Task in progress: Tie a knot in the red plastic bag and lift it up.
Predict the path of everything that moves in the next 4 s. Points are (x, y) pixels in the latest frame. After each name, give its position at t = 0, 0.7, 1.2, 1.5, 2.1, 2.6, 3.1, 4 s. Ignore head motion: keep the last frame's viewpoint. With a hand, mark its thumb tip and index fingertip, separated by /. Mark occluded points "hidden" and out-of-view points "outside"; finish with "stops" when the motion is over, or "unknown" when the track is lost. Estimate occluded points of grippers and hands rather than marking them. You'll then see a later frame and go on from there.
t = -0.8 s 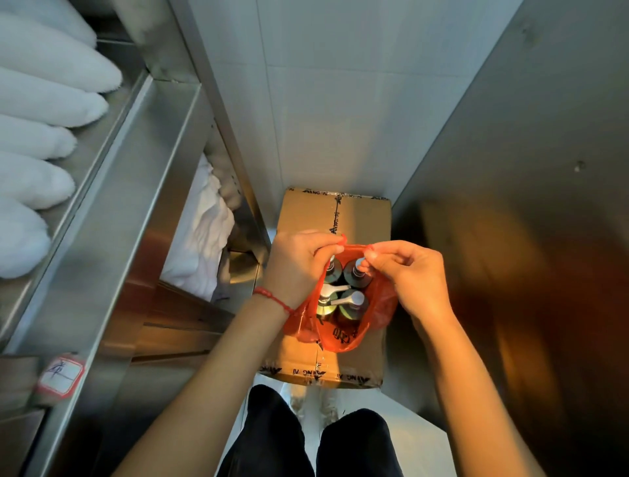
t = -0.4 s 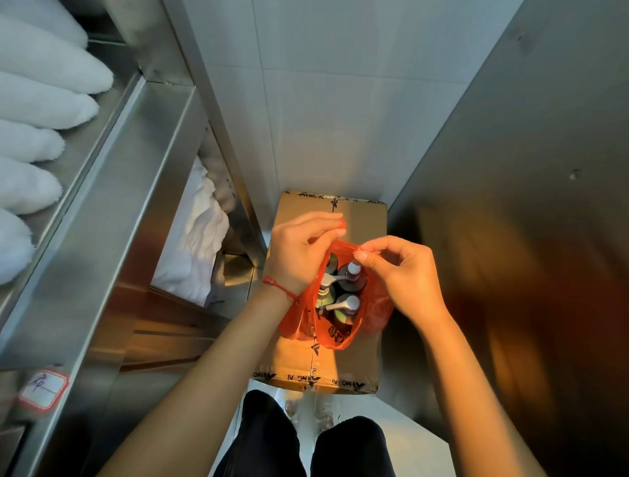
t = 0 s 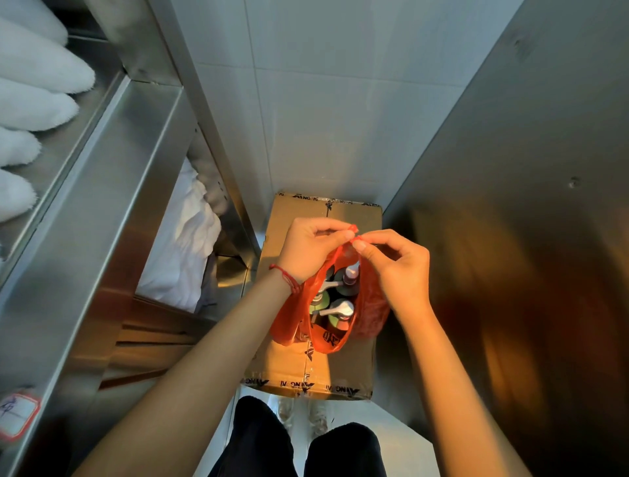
left hand: (348, 234)/(351, 220) (348, 242)/(356, 247) (330, 238)/(335, 243) (326, 240)/(333, 246) (337, 255)/(336, 239) (341, 257)/(344, 249) (315, 256)/(314, 245) (341, 238)/(338, 230)
right hand: (354, 242)/(354, 237) (350, 250)/(348, 236) (345, 258)/(342, 256) (325, 267)/(338, 251) (332, 268)/(332, 279) (339, 249)/(334, 267) (367, 252)/(358, 253) (360, 239)/(356, 237)

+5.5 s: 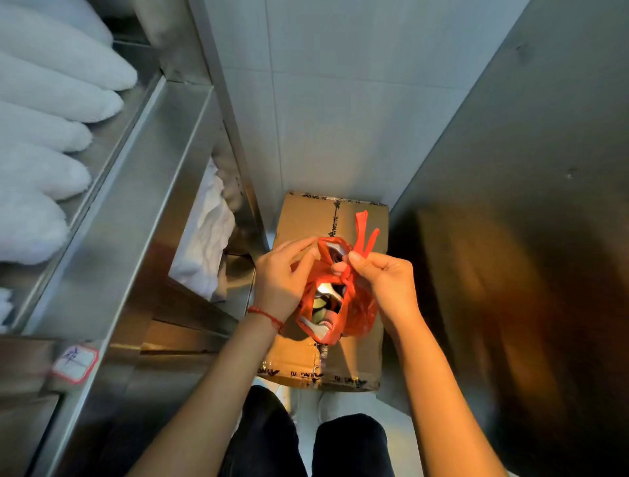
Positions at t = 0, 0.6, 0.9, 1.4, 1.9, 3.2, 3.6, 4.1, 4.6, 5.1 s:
red plastic bag of pump bottles: (337, 295) (358, 408) outside outside outside hidden hidden hidden hidden hidden
left hand: (313, 248)/(315, 235) (294, 392)/(273, 358) outside/(244, 450) outside outside unknown
right hand: (346, 254)/(340, 261) (358, 340)/(351, 349) (361, 413)/(355, 429) outside outside unknown

